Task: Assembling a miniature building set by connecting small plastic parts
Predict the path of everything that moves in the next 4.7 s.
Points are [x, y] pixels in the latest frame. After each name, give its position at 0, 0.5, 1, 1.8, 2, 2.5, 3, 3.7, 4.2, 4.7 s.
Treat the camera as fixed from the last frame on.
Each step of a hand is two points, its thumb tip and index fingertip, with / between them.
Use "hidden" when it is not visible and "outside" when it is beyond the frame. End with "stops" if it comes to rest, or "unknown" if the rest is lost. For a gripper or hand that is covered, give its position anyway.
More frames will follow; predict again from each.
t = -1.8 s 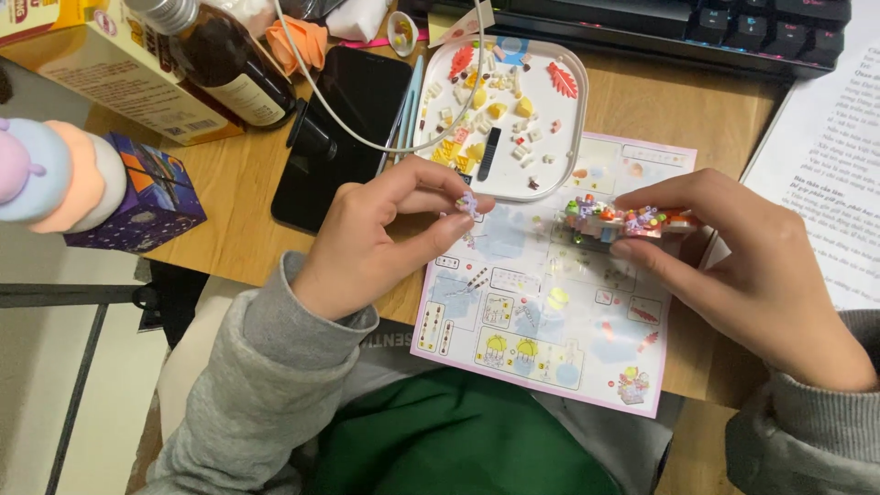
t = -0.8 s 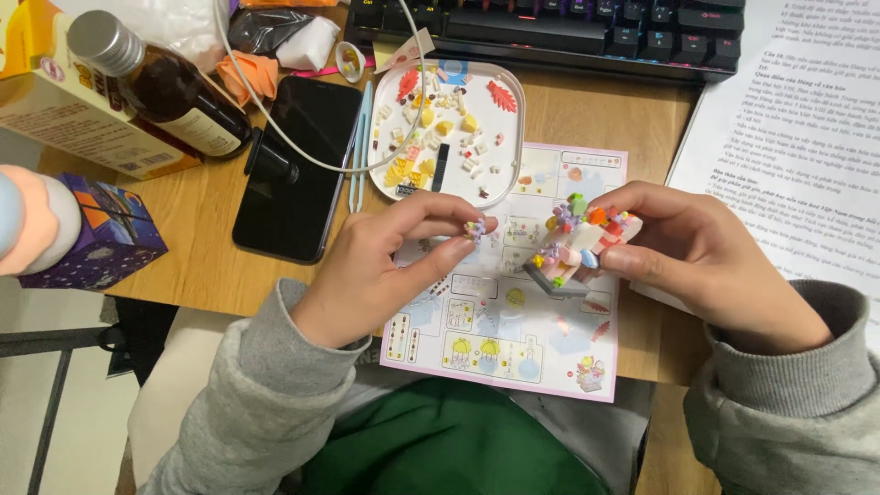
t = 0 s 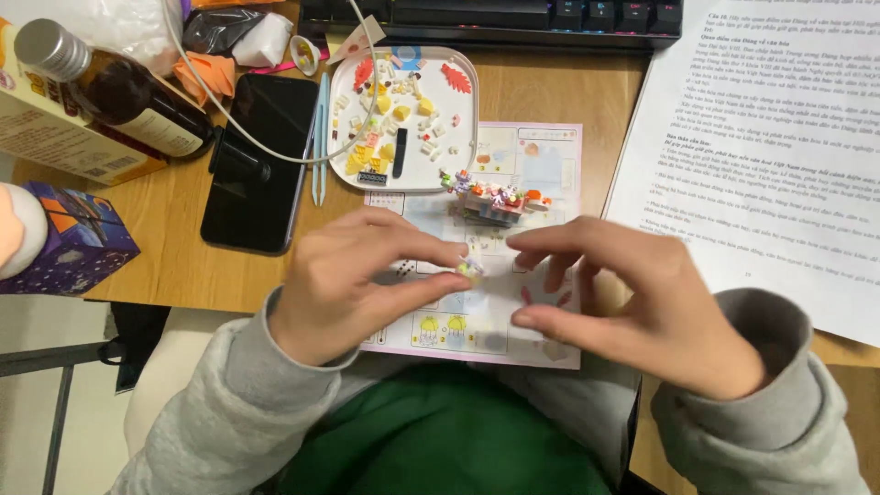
miniature brick shop model: [492, 202] [492, 202] [495, 223] [477, 202] [465, 179] [450, 175] [450, 177] [457, 174] [442, 150] [418, 130]
small purple and green flower piece: [467, 268] [570, 270] [600, 245] [622, 202] [648, 182] [518, 201] [527, 203] [534, 202] [546, 151] [525, 115]
left hand: [465, 283]/[454, 256] [513, 263]/[513, 194] [489, 244]/[500, 196] [481, 218]/[488, 179] [462, 188]/[468, 150] [452, 174]/[456, 144] [453, 176]/[456, 147] [442, 177]/[440, 135] [419, 142]/[444, 131] [380, 133]/[395, 100]
right hand: [522, 319]/[517, 246] [576, 285]/[575, 262] [601, 258]/[605, 238] [632, 214]/[621, 198] [653, 196]/[637, 175] [523, 213]/[496, 161] [531, 215]/[506, 167] [536, 212]/[514, 167] [546, 163]/[546, 143] [534, 130]/[527, 107]

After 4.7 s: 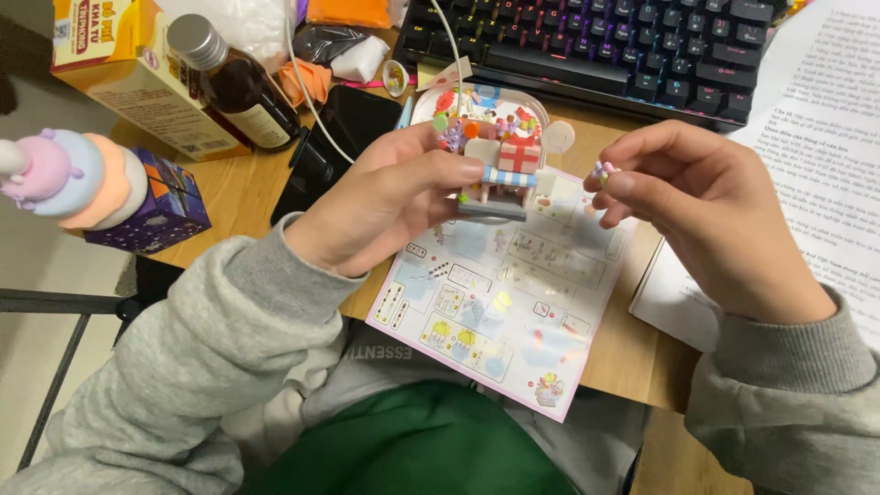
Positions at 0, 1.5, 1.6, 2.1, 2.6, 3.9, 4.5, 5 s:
miniature brick shop model: [499, 165] [490, 116] [491, 119] [494, 128] [497, 124] [469, 104] stops
small purple and green flower piece: [604, 172] [599, 171] [600, 172] [594, 184] [589, 192] [601, 197] [602, 202] [597, 209]
left hand: [480, 167]/[491, 138] [499, 114]/[508, 98] [497, 118]/[511, 98] [493, 127]/[529, 94] [495, 126]/[483, 120] [464, 97]/[465, 98] [463, 93]/[479, 88] [465, 93]/[478, 89]
right hand: [609, 187]/[607, 165] [610, 186]/[588, 163] [610, 189]/[592, 165] [602, 197]/[589, 178] [598, 208]/[583, 184] [615, 211]/[596, 188] [615, 217]/[597, 191] [603, 225]/[589, 190]

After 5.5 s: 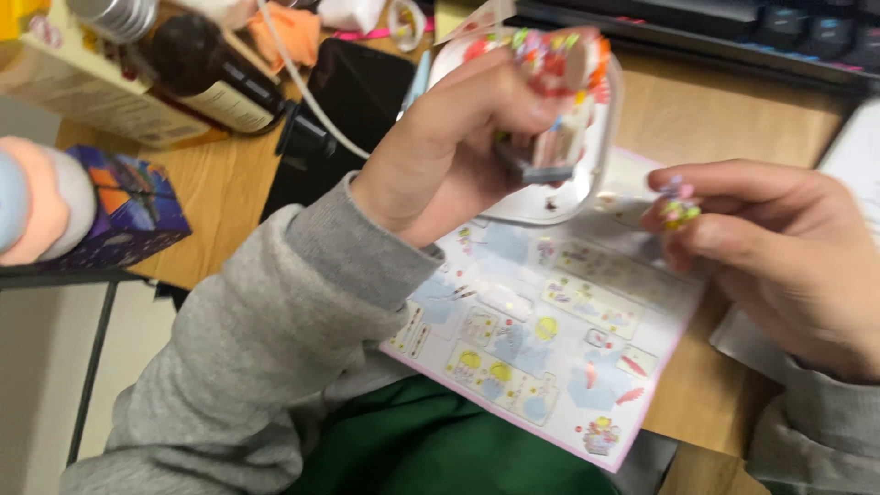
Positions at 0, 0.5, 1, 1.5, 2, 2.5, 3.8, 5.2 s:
miniature brick shop model: [553, 104] [582, 148] [598, 154] [637, 182] [638, 179] [641, 180] [633, 154] [648, 106]
small purple and green flower piece: [677, 203] [701, 222] [699, 207] [681, 200] [678, 197] [682, 195] [678, 190] [698, 210]
left hand: [548, 113]/[508, 114] [570, 154]/[628, 83] [599, 173]/[636, 90] [636, 200]/[666, 122] [643, 198]/[660, 123] [646, 197]/[666, 132] [634, 179]/[639, 121] [665, 114]/[658, 68]
right hand: [689, 235]/[665, 182] [750, 237]/[693, 198] [716, 230]/[691, 202] [696, 228]/[688, 192] [697, 216]/[687, 184] [699, 214]/[692, 182] [693, 210]/[688, 178] [713, 238]/[705, 209]

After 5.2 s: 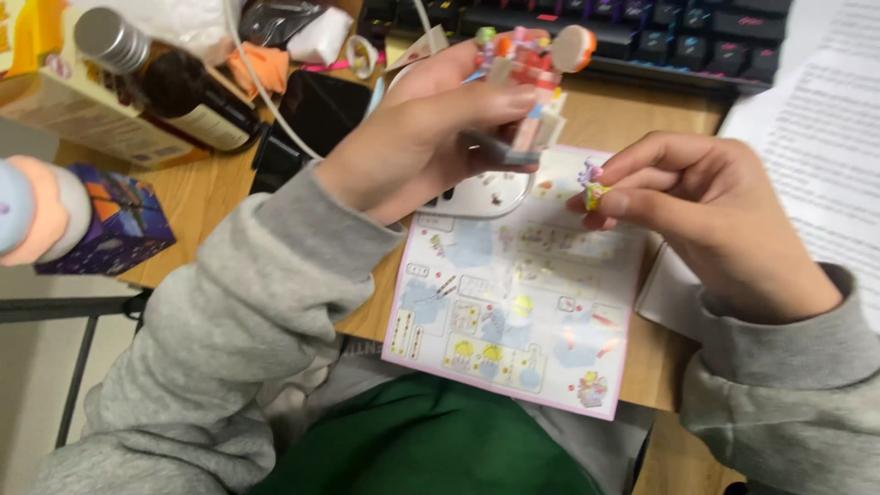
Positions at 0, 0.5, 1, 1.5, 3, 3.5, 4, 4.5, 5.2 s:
miniature brick shop model: [525, 99] [542, 112] [544, 121] [548, 121] [561, 120] stops
small purple and green flower piece: [593, 186] [607, 173] [639, 153] [636, 150] [612, 130] [607, 128] [606, 129] [599, 134] [598, 133]
left hand: [530, 102]/[535, 72] [546, 117]/[566, 67] [545, 125]/[566, 74] [547, 133]/[568, 77] [566, 137]/[564, 72] [565, 137]/[564, 67] [562, 126]/[570, 77] [561, 128]/[564, 117] [559, 126]/[569, 87]
right hand: [605, 206]/[598, 184] [619, 191]/[604, 156] [629, 174]/[625, 149] [632, 173]/[640, 140] [614, 148]/[620, 122] [610, 146]/[615, 127] stops

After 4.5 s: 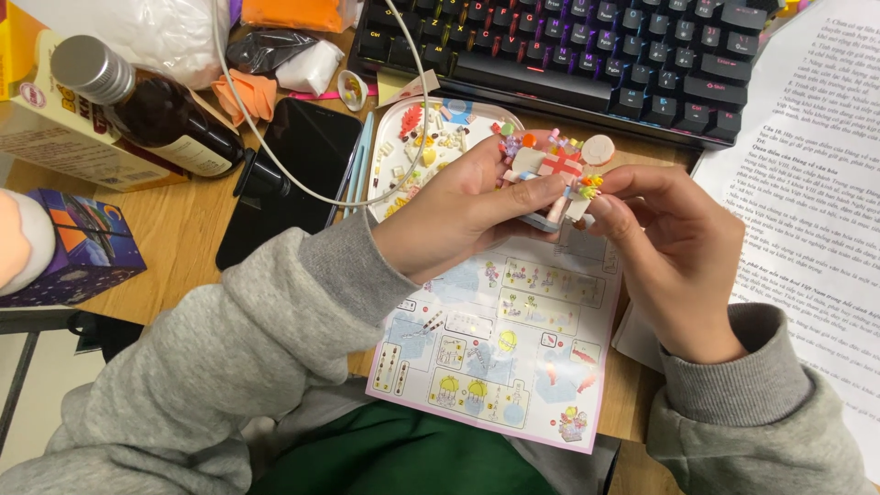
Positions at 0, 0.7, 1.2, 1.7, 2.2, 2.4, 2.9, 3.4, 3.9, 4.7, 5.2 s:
miniature brick shop model: [550, 175] [549, 172] [551, 179] [552, 184] [553, 176] [548, 178] [553, 170] [553, 172] [528, 169] [585, 221] [575, 225]
small purple and green flower piece: [587, 186] [587, 185] [588, 216] [587, 217] [591, 202] [574, 190] [598, 191] [597, 193] [579, 183] hidden hidden
left hand: [556, 184]/[556, 170] [554, 182]/[560, 141] [570, 222]/[563, 108] [569, 223]/[565, 123] [566, 213]/[565, 124] [546, 193]/[569, 152] [568, 205]/[559, 115] [571, 212]/[562, 118] [553, 216]/[547, 100] [586, 261]/[607, 164] [429, 263]/[422, 192]
right hand: [595, 200]/[602, 185] [596, 200]/[597, 183] [606, 211]/[601, 197] [601, 215]/[595, 203] [600, 209]/[598, 203] [625, 196]/[610, 201] [655, 180]/[635, 175] [639, 186]/[625, 183] [652, 174]/[638, 172] [711, 153]/[694, 151] [630, 221]/[640, 199]

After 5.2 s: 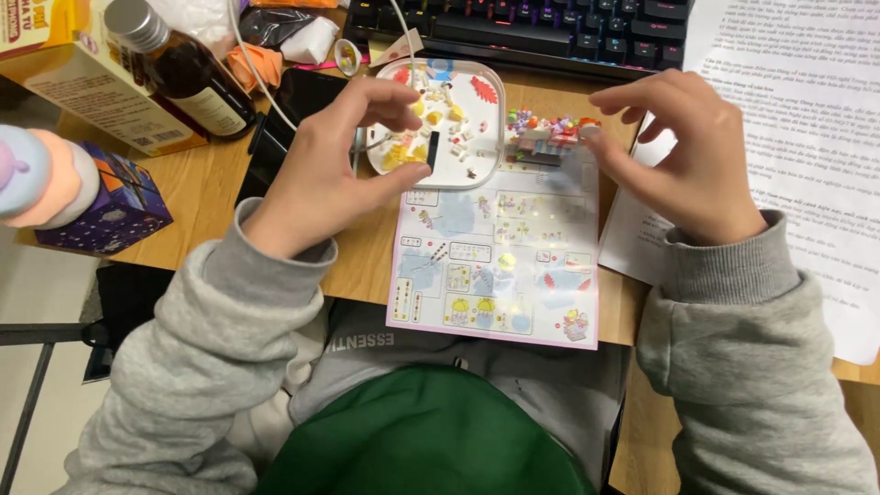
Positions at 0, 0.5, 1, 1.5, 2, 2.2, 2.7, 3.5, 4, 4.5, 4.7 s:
miniature brick shop model: [547, 138] [540, 134] [534, 128] [523, 122] [523, 108] stops
pink-edged instruction sheet: [495, 241] [495, 241] [495, 241] [495, 241] [495, 241] [495, 241] [500, 236] [492, 213] [492, 199] stops
left hand: [424, 169]/[414, 99] [380, 155]/[373, 117] [411, 262]/[401, 248] [408, 262]/[405, 244] [410, 264]/[402, 232] [411, 266]/[405, 231] [422, 322]/[413, 225] [424, 289]/[411, 226] [424, 286]/[411, 224] [435, 283]/[419, 220] [445, 283]/[427, 217]
right hand: [592, 126]/[598, 105] [586, 131]/[594, 120] [588, 136]/[598, 124] [589, 139]/[595, 128] [623, 220]/[617, 212] [579, 266]/[584, 247] [558, 280]/[570, 257] [553, 269]/[577, 233] [555, 280]/[591, 212] [553, 273]/[576, 222] [556, 274]/[594, 197]

